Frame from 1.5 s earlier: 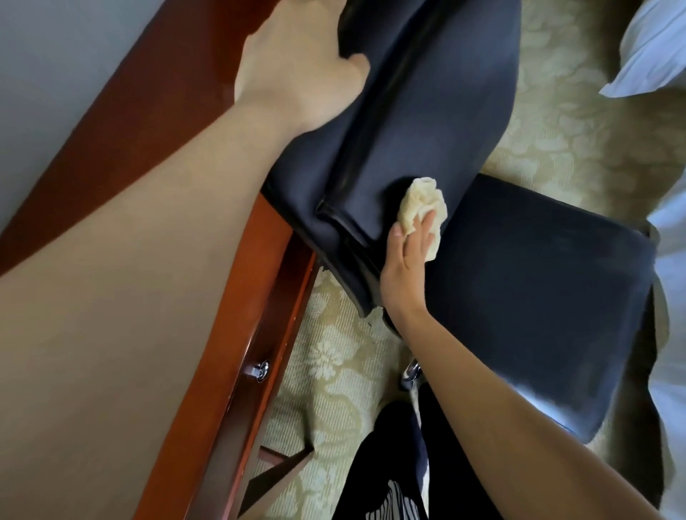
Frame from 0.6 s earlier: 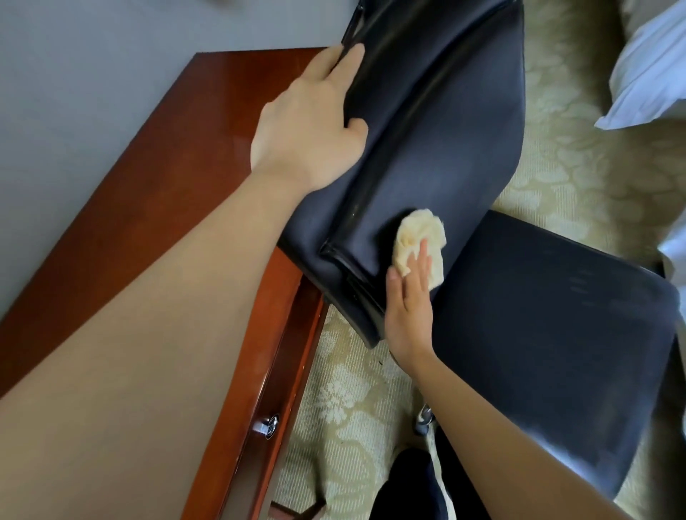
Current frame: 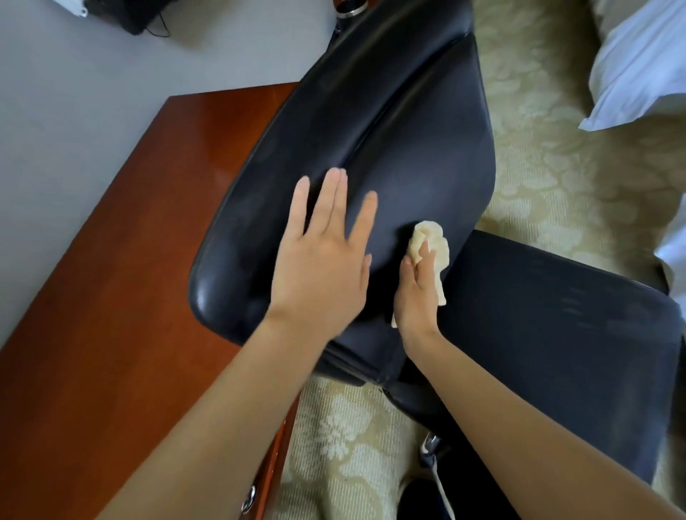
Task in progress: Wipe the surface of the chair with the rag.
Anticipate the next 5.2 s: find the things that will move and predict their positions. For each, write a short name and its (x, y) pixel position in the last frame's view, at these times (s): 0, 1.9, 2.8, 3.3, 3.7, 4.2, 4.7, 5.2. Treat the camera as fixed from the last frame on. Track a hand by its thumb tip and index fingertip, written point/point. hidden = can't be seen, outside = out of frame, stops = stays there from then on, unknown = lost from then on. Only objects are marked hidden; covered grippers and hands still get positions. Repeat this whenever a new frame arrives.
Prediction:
pale yellow rag: (429, 249) (445, 275) (441, 257) (390, 363) (405, 308) (425, 235) (417, 323) (451, 262)
black leather swivel chair: (450, 204) (441, 240) (409, 272) (419, 284) (419, 285) (455, 268) (441, 274) (461, 228)
left hand: (371, 245)/(364, 177) (373, 252)/(374, 184) (372, 254)/(373, 188) (372, 252)/(375, 182) (374, 252)/(374, 181) (380, 254)/(379, 186) (402, 240)/(396, 188) (479, 178)/(493, 140)
right hand: (408, 253)/(426, 233) (440, 266)/(443, 265) (437, 270)/(436, 265) (377, 371)/(384, 358) unknown

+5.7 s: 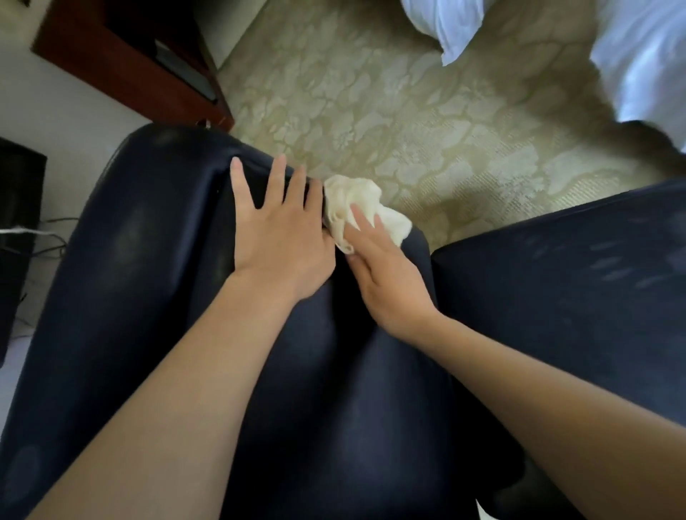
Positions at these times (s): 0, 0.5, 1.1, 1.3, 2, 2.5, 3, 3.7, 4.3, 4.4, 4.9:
pale yellow rag: (359, 204) (438, 260) (312, 179) (315, 206) (439, 344) (384, 263) (410, 292) (509, 485) (388, 326) (418, 347) (503, 464)
black leather swivel chair: (381, 365) (379, 341) (382, 352) (379, 358) (381, 395) (380, 380) (382, 380) (342, 412) (342, 464) (342, 476) (344, 465)
left hand: (328, 214)/(314, 163) (355, 216)/(349, 146) (270, 189)/(265, 105) (287, 202)/(265, 148) (362, 288)/(333, 255) (359, 283)/(333, 253) (358, 281)/(331, 255) (446, 406)/(417, 351) (446, 462)/(406, 388) (442, 459)/(405, 386) (438, 461)/(406, 385)
right hand: (352, 246)/(335, 209) (429, 273)/(424, 253) (279, 219)/(262, 213) (328, 231)/(311, 214) (437, 356)/(423, 344) (378, 271)/(367, 259) (407, 306)/(405, 284) (509, 515)/(496, 477) (402, 375)/(387, 336) (421, 386)/(409, 349) (498, 499)/(486, 486)

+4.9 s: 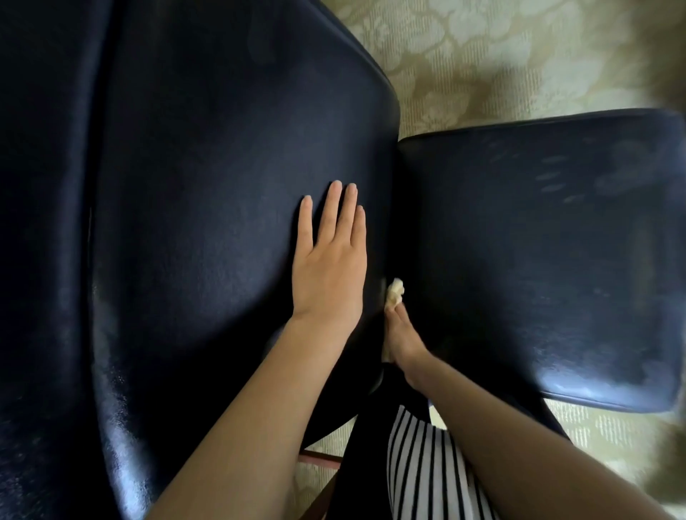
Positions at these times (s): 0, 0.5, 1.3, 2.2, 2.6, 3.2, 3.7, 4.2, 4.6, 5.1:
pale yellow rag: (394, 294) (392, 214) (380, 396) (188, 503) outside (82, 435) (304, 360) (164, 351) (253, 311) (281, 290)
black leather swivel chair: (279, 225) (284, 212) (331, 335) (199, 456) (229, 432) (197, 394) (264, 356) (279, 289) (287, 279) (321, 249)
left hand: (355, 258)/(362, 187) (356, 262)/(365, 196) (367, 437)/(362, 384) outside outside outside/(62, 493) (170, 480)/(114, 418) (81, 389)/(131, 379) (136, 378)/(150, 333) (151, 325)/(169, 282)
right hand: (379, 310)/(373, 303) (385, 208)/(379, 190) (372, 391)/(370, 370) (163, 491)/(152, 495) outside (172, 442)/(87, 480) (347, 371)/(301, 364) (207, 357)/(171, 355) (291, 330)/(252, 318) (306, 313)/(295, 298)

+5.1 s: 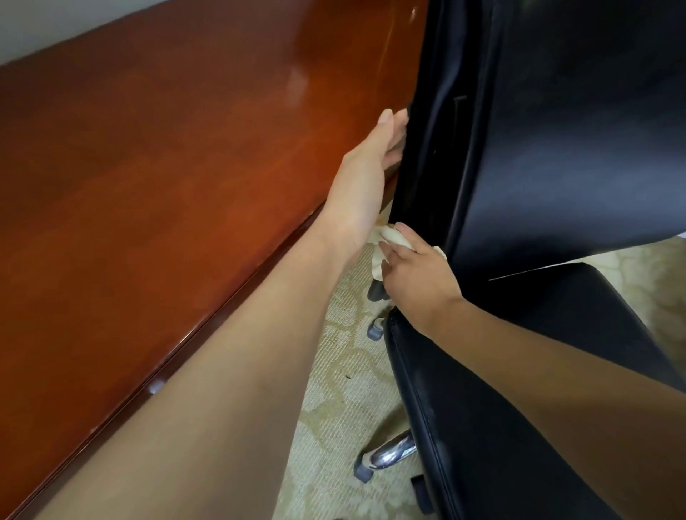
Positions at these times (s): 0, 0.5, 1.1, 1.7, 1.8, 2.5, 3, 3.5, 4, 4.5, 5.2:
pale yellow rag: (392, 244) (466, 259) outside hidden hidden hidden hidden hidden hidden hidden hidden
black leather swivel chair: (547, 214) (611, 184) (650, 165) outside outside hidden hidden hidden hidden hidden hidden
left hand: (384, 118)/(414, 111) (365, 132)/(401, 130) (368, 457)/(378, 320) unknown
right hand: (399, 282)/(390, 264) (541, 296)/(466, 265) outside unknown

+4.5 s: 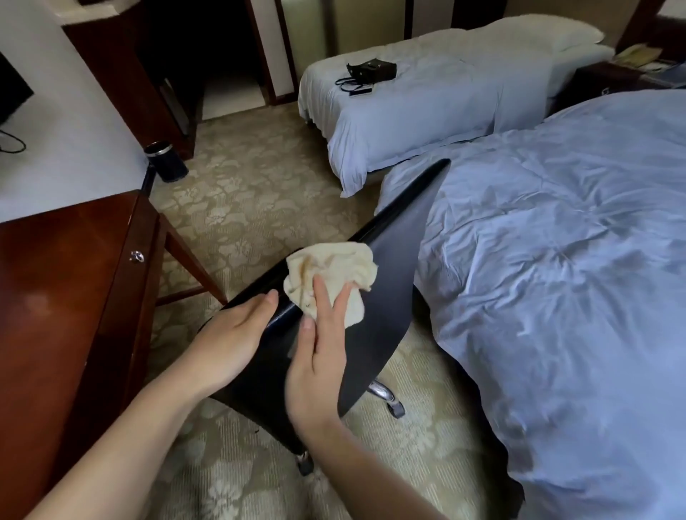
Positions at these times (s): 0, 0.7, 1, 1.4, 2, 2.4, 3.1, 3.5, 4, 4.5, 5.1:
pale yellow rag: (330, 277) (437, 146) (442, 145) (379, 219) (289, 315) (392, 210) (235, 397) (248, 378) (256, 384) (267, 387) (309, 327)
black leather swivel chair: (364, 332) (353, 313) (346, 321) (310, 351) (320, 374) (290, 377) (324, 352) (326, 328) (318, 333) (322, 336) (289, 407)
left hand: (272, 284)/(279, 277) (285, 281)/(294, 320) (285, 283)/(287, 310) (272, 273)/(298, 293) (220, 273)/(289, 295) (236, 268)/(306, 286) (236, 263)/(308, 287) (240, 261)/(306, 291) (240, 263)/(305, 294) (241, 265)/(305, 291) (254, 277)/(306, 287)
right hand: (309, 306)/(316, 270) (427, 158)/(419, 150) (433, 159)/(425, 142) (361, 253)/(366, 221) (272, 339)/(289, 297) (384, 224)/(401, 203) (264, 388)/(247, 402) (289, 351)/(247, 367) (311, 350)/(273, 378) (310, 342)/(270, 367) (331, 290)/(288, 299)

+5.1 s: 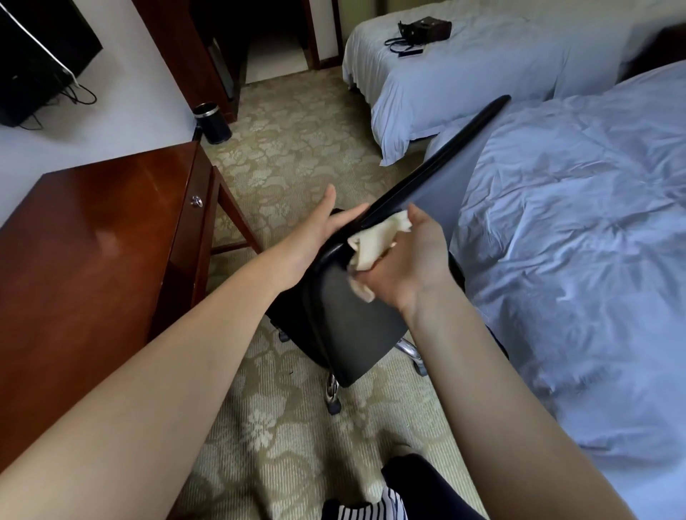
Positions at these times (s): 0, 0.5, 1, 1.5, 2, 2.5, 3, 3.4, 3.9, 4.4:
pale yellow rag: (375, 240) (460, 166) (393, 257) (477, 153) (444, 212) (459, 179) (500, 125) (458, 200) (507, 112) (486, 155)
black leather swivel chair: (354, 306) (373, 266) (389, 243) (413, 234) (410, 221) (396, 225) (434, 210) (429, 204) (431, 205) (440, 195)
left hand: (334, 187)/(373, 207) (373, 193)/(376, 200) (439, 161)/(431, 140) (434, 160)/(435, 142) (437, 162)/(444, 145) (502, 120)/(502, 99) (510, 126)/(509, 89) (504, 121)/(509, 87) (514, 109)/(512, 99) (509, 119)/(508, 89)
right hand: (398, 206)/(357, 215) (446, 171)/(449, 170) (388, 255)/(390, 255) (478, 137)/(449, 154) (446, 204)/(441, 205) (451, 184)/(457, 170) (496, 125)/(483, 122) (455, 195)/(449, 191) (491, 130)/(490, 119) (479, 153)/(469, 163)

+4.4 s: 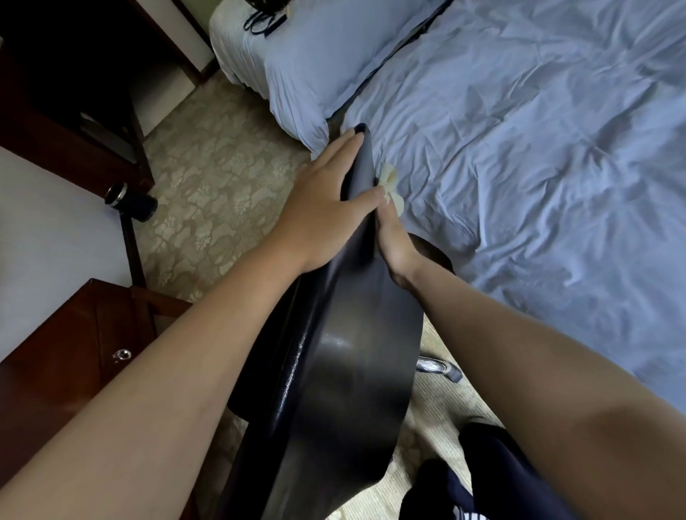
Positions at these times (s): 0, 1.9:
pale yellow rag: (390, 187) (367, 450)
black leather swivel chair: (338, 348) (331, 472)
left hand: (378, 183)/(357, 127) outside
right hand: (378, 197)/(377, 200) (360, 464)/(353, 468)

